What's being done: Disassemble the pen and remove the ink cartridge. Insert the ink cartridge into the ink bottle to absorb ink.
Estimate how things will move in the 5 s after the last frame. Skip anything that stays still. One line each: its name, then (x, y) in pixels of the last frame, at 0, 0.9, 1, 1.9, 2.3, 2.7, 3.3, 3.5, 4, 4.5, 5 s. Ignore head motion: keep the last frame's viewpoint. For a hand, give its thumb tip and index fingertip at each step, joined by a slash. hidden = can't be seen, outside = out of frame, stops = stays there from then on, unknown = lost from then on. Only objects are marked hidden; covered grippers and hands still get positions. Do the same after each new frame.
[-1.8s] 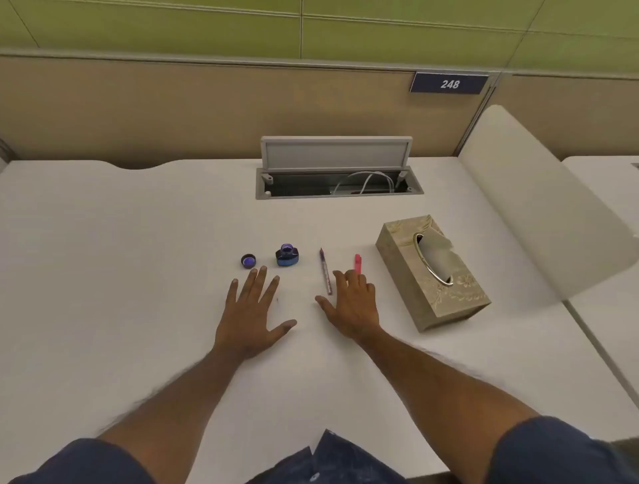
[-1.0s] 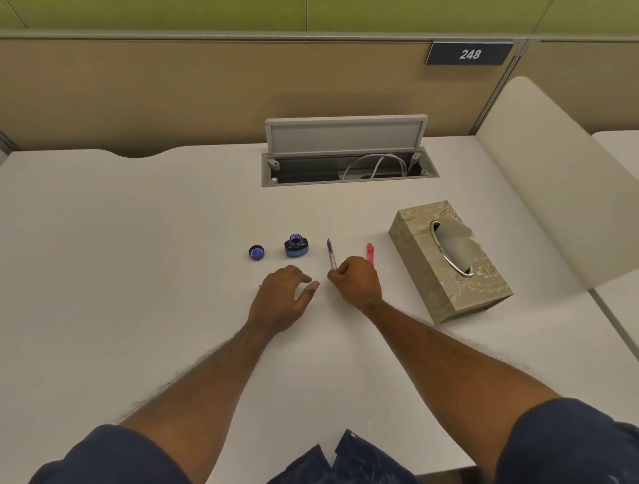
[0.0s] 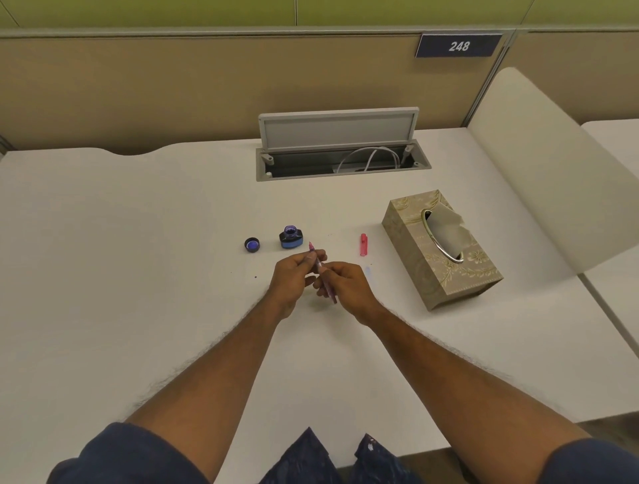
pen nib section with red-ended ink cartridge: (318, 259) (316, 256) (316, 254) (315, 245) (313, 245) (314, 244) (314, 242) (314, 245) (314, 251) stops
pinkish translucent pen barrel: (329, 286) (328, 283) (329, 283) (327, 275) (325, 273) (326, 271) (332, 287) (342, 329) (336, 378) (340, 372) (344, 256)
left hand: (311, 254)/(325, 254) (314, 249)/(325, 253) (313, 249)/(325, 252) (309, 239)/(322, 242) (309, 239)/(322, 242) (308, 240)/(321, 242) (308, 236)/(320, 238) (308, 236)/(320, 238) (305, 235)/(315, 237) stops
right hand: (323, 266)/(314, 276) (329, 261)/(310, 273) (324, 265)/(315, 272) (325, 255)/(310, 265) (322, 252)/(309, 261) (324, 250)/(310, 256) (314, 252)/(315, 251) (315, 256)/(310, 261) (326, 368)/(355, 353) (328, 370)/(348, 365) (339, 260)/(346, 261)

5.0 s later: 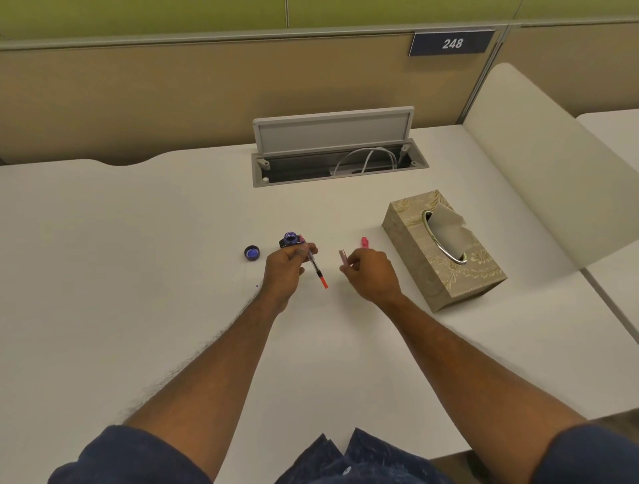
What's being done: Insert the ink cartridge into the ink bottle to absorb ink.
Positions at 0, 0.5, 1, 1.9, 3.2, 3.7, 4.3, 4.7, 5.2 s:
pen nib section with red-ended ink cartridge: (313, 262) (302, 262) (303, 260) (313, 247) (292, 213) (291, 224) stops
pinkish translucent pen barrel: (345, 260) (333, 244) (332, 242) (335, 248) stops
left hand: (305, 245)/(316, 247) (294, 245)/(305, 247) (295, 242)/(305, 245) (301, 235)/(311, 236) (296, 219)/(298, 216) (291, 220)/(289, 215) (289, 231)/(288, 228) stops
right hand: (341, 265)/(348, 266) (334, 244)/(340, 244) (332, 244)/(341, 243) (327, 268)/(326, 265) (288, 192)/(294, 195) (288, 201)/(294, 201) (286, 204)/(295, 206) (288, 207)/(294, 207) (284, 200)/(295, 202)

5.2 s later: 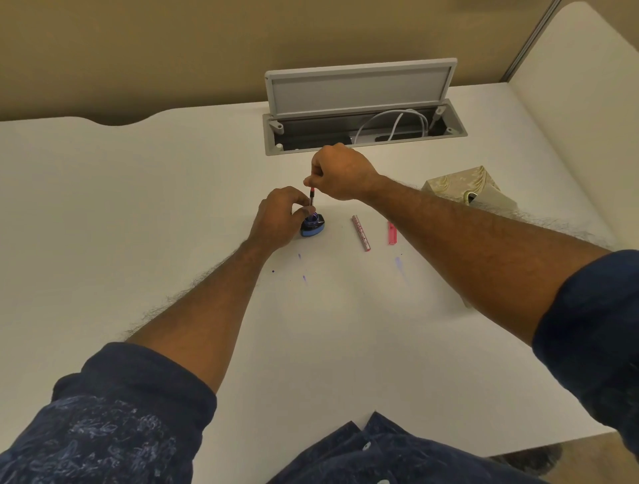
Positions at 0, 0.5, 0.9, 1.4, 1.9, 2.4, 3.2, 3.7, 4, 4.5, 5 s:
right hand: (305, 177)/(318, 178) (298, 178)/(314, 177) (310, 177)/(317, 178) (316, 185)/(318, 182) (301, 179)/(323, 188) (312, 184)/(316, 182) (310, 190)/(313, 180) (309, 187)/(322, 189) (308, 190)/(318, 186) (313, 186)/(321, 187) (316, 187)/(316, 183)

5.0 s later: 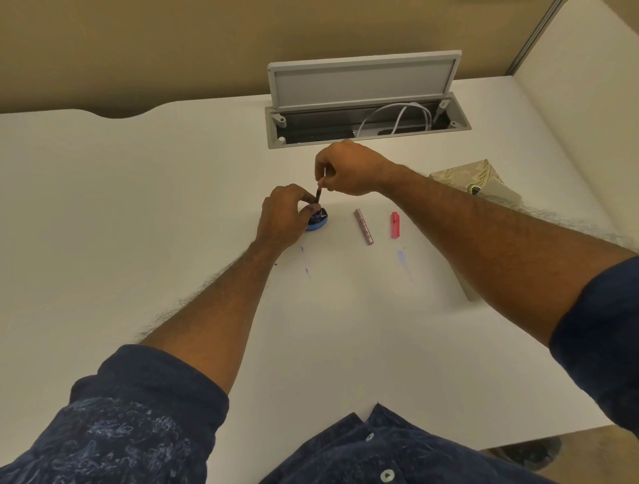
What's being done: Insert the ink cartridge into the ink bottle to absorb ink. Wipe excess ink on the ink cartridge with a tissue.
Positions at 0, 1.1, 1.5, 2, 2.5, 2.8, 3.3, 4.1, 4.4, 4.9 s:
pen nib section with red-ended ink cartridge: (318, 199) (316, 198) (317, 197) (324, 198) (336, 202) (340, 204) (342, 206) (347, 206) (358, 216) (389, 227)
left hand: (314, 203)/(311, 202) (312, 203)/(309, 202) (312, 201)/(309, 200) (305, 195)/(305, 194) (293, 191)/(295, 201) (283, 190)/(287, 206) (280, 202)/(282, 211) (288, 204)/(294, 216) (328, 216)/(335, 221) (394, 225)/(398, 234)
right hand: (319, 180)/(319, 176) (313, 176)/(321, 176) (312, 190)/(317, 186) (325, 189)/(327, 188) (344, 196)/(345, 194) (350, 199)/(349, 198) (359, 208)/(355, 206) (361, 209)/(356, 208) (372, 224)/(367, 221) (399, 245)/(384, 238)

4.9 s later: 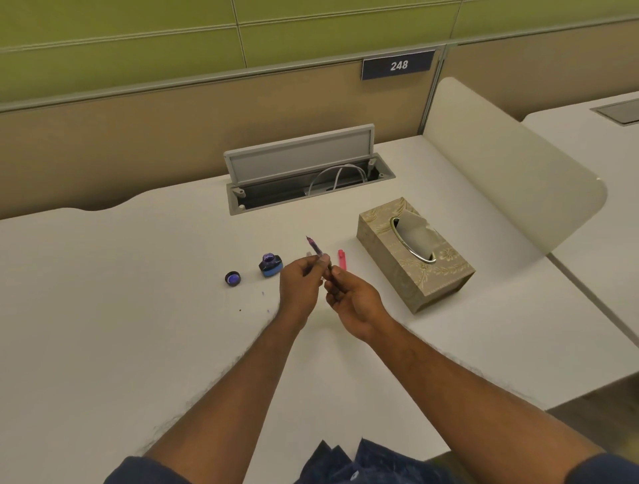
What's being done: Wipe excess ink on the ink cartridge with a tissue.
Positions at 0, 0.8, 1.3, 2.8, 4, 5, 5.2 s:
pen nib section with red-ended ink cartridge: (323, 257) (336, 254) (330, 256) (326, 264) (321, 271) (318, 263) (318, 264)
white paper tissue: (417, 234) (417, 234) (413, 217) (316, 229) (310, 229) (316, 241) (317, 240)
left hand: (325, 255)/(331, 262) (335, 247)/(337, 250) (332, 250)/(330, 250) (332, 255)/(328, 263) (327, 256)/(324, 260) (322, 252)/(319, 253) (323, 254)/(320, 258)
right hand: (333, 270)/(321, 267) (412, 232)/(430, 215) (421, 206)/(426, 212) (355, 226)/(332, 225) (326, 233)/(320, 227) (331, 237)/(325, 229) (331, 236)/(326, 228)

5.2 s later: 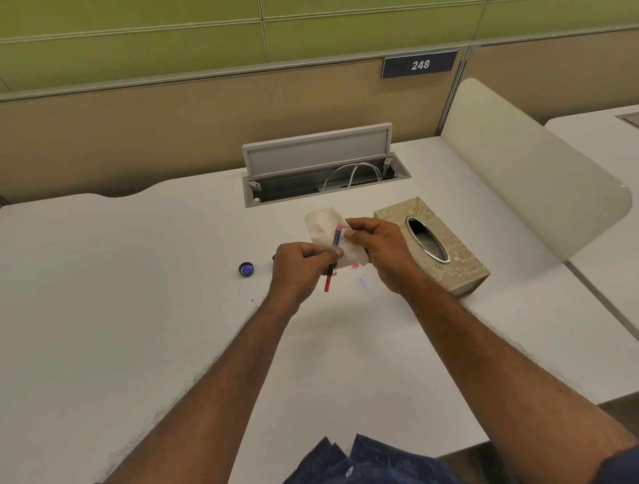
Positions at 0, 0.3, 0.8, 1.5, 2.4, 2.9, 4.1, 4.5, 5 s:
pen nib section with red-ended ink cartridge: (333, 257) (330, 259) (333, 261) (330, 260) (335, 269) stops
white paper tissue: (332, 234) (329, 236) (331, 231) (334, 227) (335, 228) (334, 228) (335, 226) (351, 227) (360, 245)
left hand: (338, 247)/(335, 251) (338, 250)/(331, 252) (337, 250)/(336, 258) (330, 248)/(338, 259) (335, 251)/(341, 263) (340, 253)/(337, 260) stops
right hand: (346, 231)/(341, 223) (342, 233)/(338, 225) (347, 232)/(342, 222) (351, 230)/(345, 219) (344, 233)/(336, 226) (344, 231)/(346, 217) (342, 233)/(348, 226) (352, 235)/(356, 215) (352, 237)/(361, 220)

